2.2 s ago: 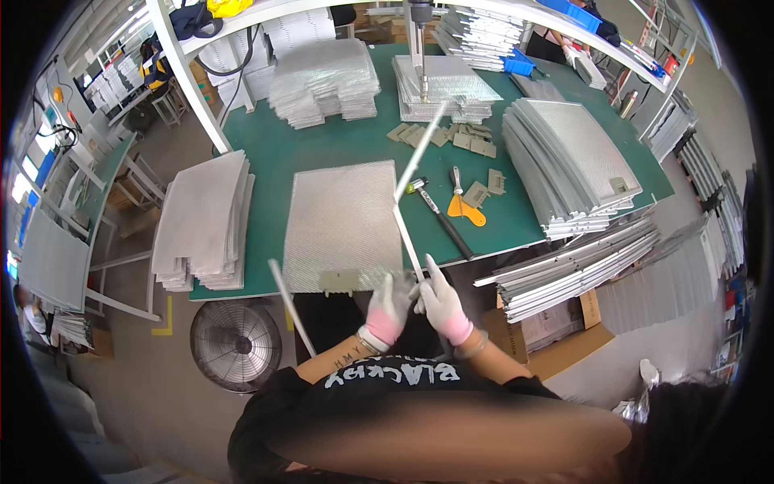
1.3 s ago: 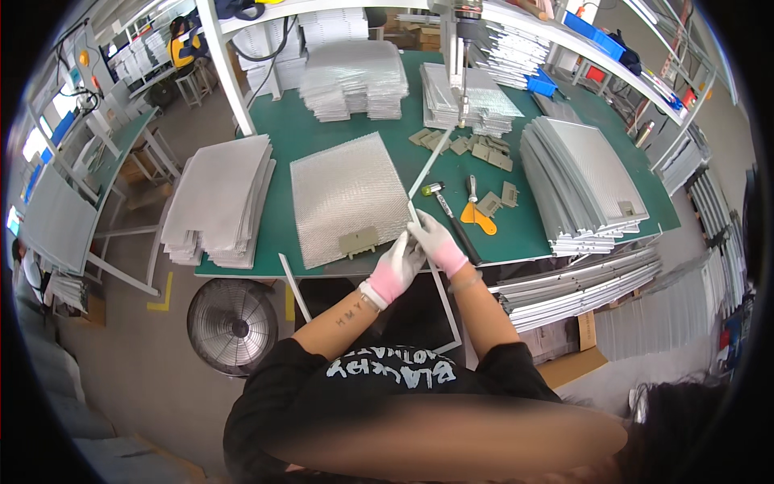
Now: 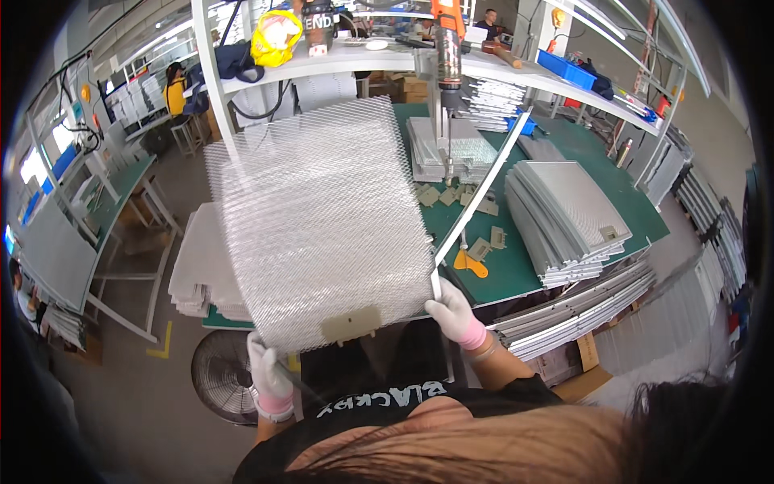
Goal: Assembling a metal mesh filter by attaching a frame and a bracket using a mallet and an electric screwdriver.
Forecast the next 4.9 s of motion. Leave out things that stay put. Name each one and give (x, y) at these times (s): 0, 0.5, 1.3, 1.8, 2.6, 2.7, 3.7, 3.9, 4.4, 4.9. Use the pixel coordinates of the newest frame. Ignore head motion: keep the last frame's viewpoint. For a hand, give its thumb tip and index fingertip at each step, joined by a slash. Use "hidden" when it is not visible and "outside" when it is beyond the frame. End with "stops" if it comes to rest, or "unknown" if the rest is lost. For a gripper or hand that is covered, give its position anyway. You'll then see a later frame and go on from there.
metal mesh sheet with bracket: (327, 227) (356, 115) (368, 126) (366, 201) (373, 252) (373, 253) (372, 245) (373, 245) (371, 238) (359, 270)
bent aluminum frame strip: (438, 296) (454, 228) (455, 232) (445, 225) (453, 241) (453, 241) (452, 231) (460, 228) (450, 231) (442, 267)
left hand: (267, 347)/(273, 333) (272, 236)/(264, 215) (305, 216)/(295, 198) (319, 272)/(315, 256) (320, 273)/(312, 256) (321, 274)/(310, 257) (294, 244)/(292, 233) (303, 245)/(299, 237) (286, 214)/(286, 204) (257, 240)/(265, 245)
right hand: (425, 302)/(417, 279) (443, 200)/(450, 206) (444, 207)/(447, 196) (426, 250)/(423, 238) (433, 251)/(431, 237) (433, 251)/(432, 238) (454, 210)/(450, 207) (477, 215)/(465, 206) (438, 248)/(437, 237) (438, 295)/(429, 269)

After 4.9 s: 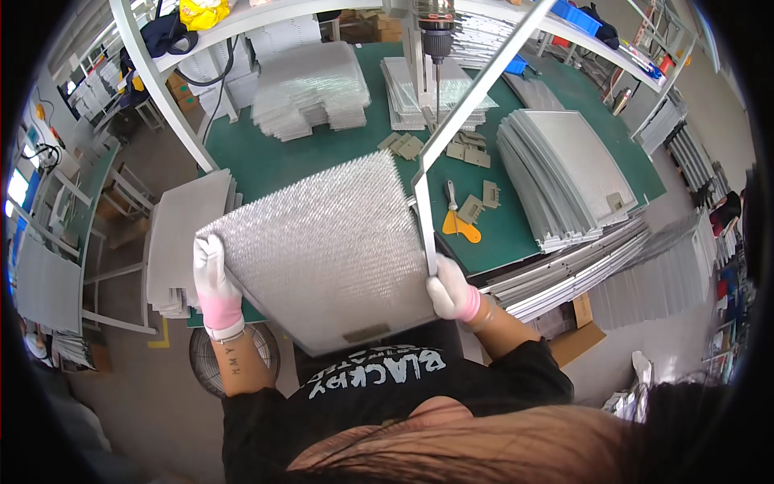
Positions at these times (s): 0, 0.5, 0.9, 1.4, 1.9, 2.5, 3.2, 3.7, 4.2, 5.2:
metal mesh sheet with bracket: (333, 257) (343, 306) (336, 319) (334, 320) (331, 317) (341, 312) (356, 307) (376, 303) (387, 307) (391, 316)
bent aluminum frame strip: (429, 248) (401, 275) (401, 283) (401, 292) (399, 286) (419, 283) (426, 285) (448, 299) (458, 309) (451, 311)
left hand: (214, 240)/(225, 243) (253, 294)/(255, 274) (240, 309)/(241, 293) (240, 305)/(248, 295) (236, 301)/(247, 291) (247, 301)/(252, 291) (264, 293)/(269, 291) (272, 275)/(277, 258) (288, 273)/(287, 244) (295, 297)/(303, 278)
right hand: (426, 278)/(415, 247) (412, 295)/(404, 267) (400, 289)/(401, 287) (405, 302)/(408, 277) (396, 282)/(398, 286) (398, 249)/(400, 254) (398, 234)/(403, 234) (441, 245)/(432, 239) (448, 248)/(428, 240) (442, 265)/(447, 265)

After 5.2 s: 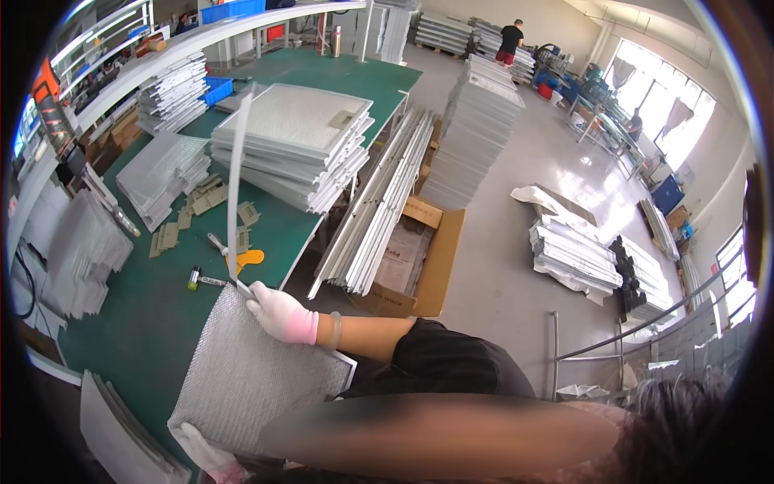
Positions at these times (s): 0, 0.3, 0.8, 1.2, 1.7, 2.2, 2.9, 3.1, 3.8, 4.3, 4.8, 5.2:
metal mesh sheet with bracket: (254, 375) (260, 368) (261, 384) (259, 376) (262, 373) (258, 373) (253, 376) (261, 387) (170, 358) (231, 399) (269, 397) (270, 400)
bent aluminum frame strip: (290, 329) (304, 311) (296, 322) (293, 315) (294, 312) (300, 319) (293, 319) (291, 320) (206, 282) (245, 322) (286, 314) (289, 314)
left hand: (184, 425)/(177, 406) (198, 422)/(190, 405) (208, 426)/(200, 408) (207, 416)/(193, 399) (210, 418)/(203, 407) (207, 423)/(196, 405) (211, 431)/(198, 417) (210, 429)/(199, 415) (144, 420)/(131, 413) outside/(240, 471) (225, 417)/(215, 394) (206, 417)/(205, 406)
right hand: (249, 303)/(256, 299) (249, 276)/(249, 272) (253, 287)/(257, 286) (284, 300)/(287, 304) (287, 301)/(290, 294) (264, 278)/(257, 276) (255, 278)/(250, 277) (260, 285)/(251, 272) (205, 276)/(197, 263) (309, 324)/(298, 321) (333, 339)/(327, 328) (339, 339)/(334, 330)

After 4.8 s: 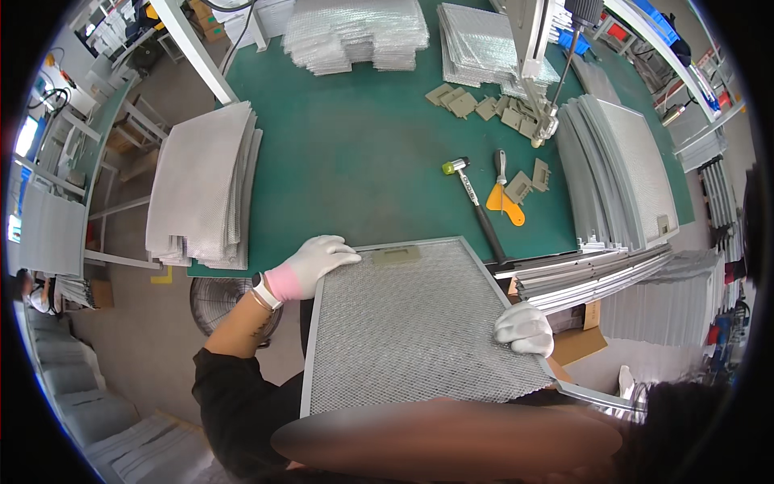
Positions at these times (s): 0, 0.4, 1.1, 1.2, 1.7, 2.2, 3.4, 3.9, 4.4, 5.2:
metal mesh sheet with bracket: (409, 327) (404, 327) (410, 300) (410, 263) (411, 236) (393, 195) (395, 206) (412, 319) (410, 320) (408, 224)
bent aluminum frame strip: (505, 302) (505, 303) (523, 283) (538, 252) (542, 222) (504, 176) (523, 198) (512, 289) (510, 291) (525, 207)
left hand: (341, 280)/(360, 260) (323, 258)/(334, 251) (297, 278)/(339, 270) (265, 293)/(295, 263) (310, 266)/(307, 257) (287, 207)/(281, 191) (316, 231)/(311, 202) (306, 286)/(381, 266) (424, 259)/(442, 237) (315, 246)/(307, 233)
right hand: (509, 361)/(513, 348) (508, 362)/(512, 352) (521, 306)/(514, 291) (523, 243)/(514, 234) (520, 216)/(509, 198) (437, 232)/(462, 193) (489, 195)/(488, 179) (496, 308)/(496, 287) (500, 316)/(497, 292) (483, 211)/(484, 189)

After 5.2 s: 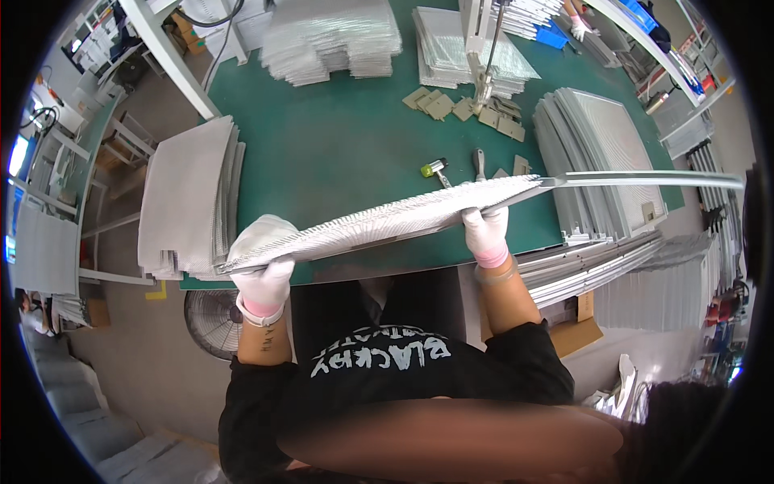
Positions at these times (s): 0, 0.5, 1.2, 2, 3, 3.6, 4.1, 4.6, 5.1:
metal mesh sheet with bracket: (387, 226) (380, 252) (379, 232) (385, 285) (399, 279) (338, 337) (337, 324) stops
bent aluminum frame strip: (502, 203) (504, 228) (492, 213) (490, 273) (488, 267) (386, 279) (377, 264) stops
yellow plastic scraper: (485, 199) (485, 199) (485, 199) (485, 199) (485, 199) (485, 199) (485, 199) (485, 195) (500, 193)
left hand: (298, 251)/(290, 239) (304, 276)/(296, 272) (267, 227)/(273, 202) (297, 288)/(298, 274) (320, 297)/(316, 272) (330, 260)/(361, 231) (350, 250)/(379, 251) (339, 244)/(387, 242) (337, 241)/(379, 245)
right hand: (462, 209)/(463, 189) (467, 228)/(459, 221) (485, 205)/(471, 185) (503, 188)/(496, 178) (514, 194)/(493, 179) (370, 249)/(353, 235) (496, 202)/(494, 188) (496, 215)/(504, 200) (496, 208)/(502, 201)

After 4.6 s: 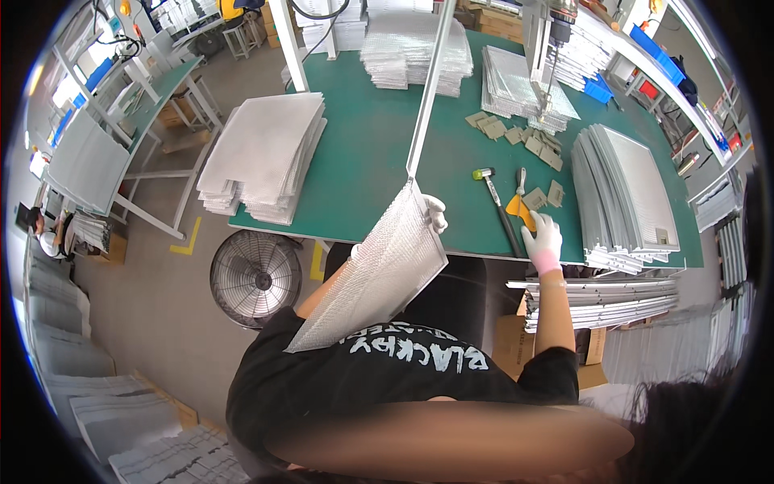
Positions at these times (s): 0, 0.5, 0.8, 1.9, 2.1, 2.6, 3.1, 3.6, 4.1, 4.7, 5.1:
metal mesh sheet with bracket: (381, 269) (377, 269) (377, 268) (360, 275) (357, 276) (373, 271) (386, 275) (414, 215) (442, 178) (445, 176) (448, 187)
bent aluminum frame strip: (432, 227) (431, 224) (429, 222) (411, 204) (406, 202) (425, 229) (446, 231) (506, 219) (529, 190) (538, 180) (540, 180)
yellow plastic scraper: (520, 211) (533, 213) (487, 218) (404, 213) (399, 205) (543, 208) (548, 224) stops
left hand: (401, 200)/(439, 210) (400, 197)/(433, 210) (401, 215)/(424, 213) (388, 171)/(410, 179) (386, 172)/(405, 177) (382, 174)/(421, 194) (411, 202)/(437, 172) (329, 201)/(332, 185) (368, 155)/(366, 145) (350, 172)/(351, 160) (359, 192)/(362, 181)
right hand: (528, 230)/(536, 217) (528, 225)/(534, 222) (500, 236)/(498, 213) (402, 237)/(412, 213) (395, 227)/(404, 202) (533, 228)/(538, 214) (417, 236)/(425, 197) (513, 175)/(522, 165) (517, 166)/(541, 144) (483, 184)/(564, 140) (480, 198)/(571, 157)

